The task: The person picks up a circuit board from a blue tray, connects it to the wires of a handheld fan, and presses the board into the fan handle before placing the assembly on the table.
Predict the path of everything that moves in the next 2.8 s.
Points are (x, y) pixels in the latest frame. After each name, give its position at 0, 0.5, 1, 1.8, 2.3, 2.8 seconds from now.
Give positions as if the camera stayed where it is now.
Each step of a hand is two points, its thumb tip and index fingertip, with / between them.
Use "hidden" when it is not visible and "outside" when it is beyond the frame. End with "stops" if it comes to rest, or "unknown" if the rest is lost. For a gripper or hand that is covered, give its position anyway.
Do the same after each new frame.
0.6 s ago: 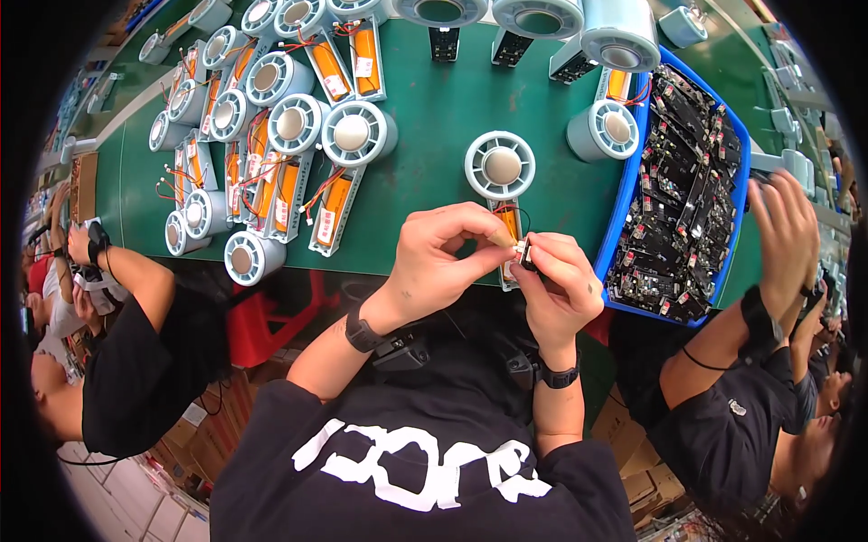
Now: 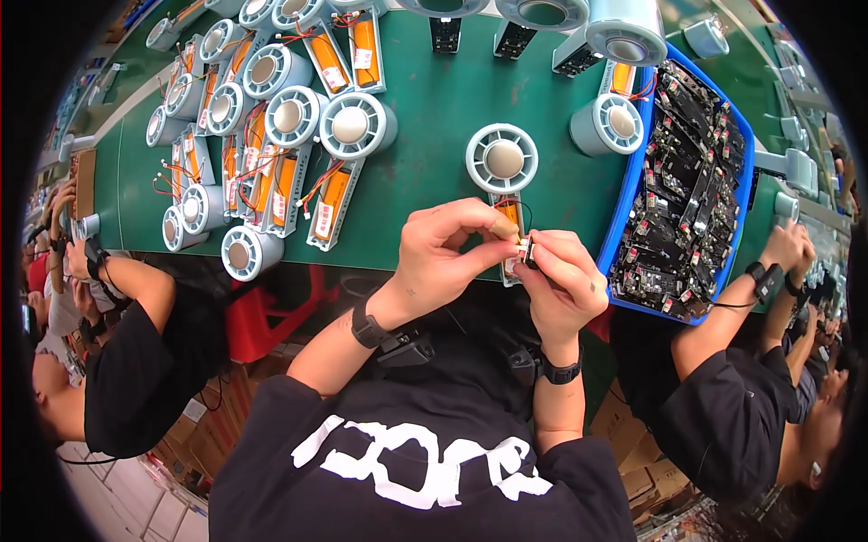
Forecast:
small black circuit board: (529, 252) (528, 254) (528, 257) (510, 181) (531, 182) (550, 189)
left hand: (508, 250)/(505, 228) (511, 251)/(506, 223) (513, 259)/(519, 235) (486, 238)/(476, 235) (515, 203)/(481, 205) (516, 219)/(495, 210)
right hand: (508, 261)/(531, 245) (505, 269)/(525, 245) (509, 276)/(526, 248) (499, 192)/(489, 155) (516, 195)/(509, 145) (536, 195)/(527, 153)

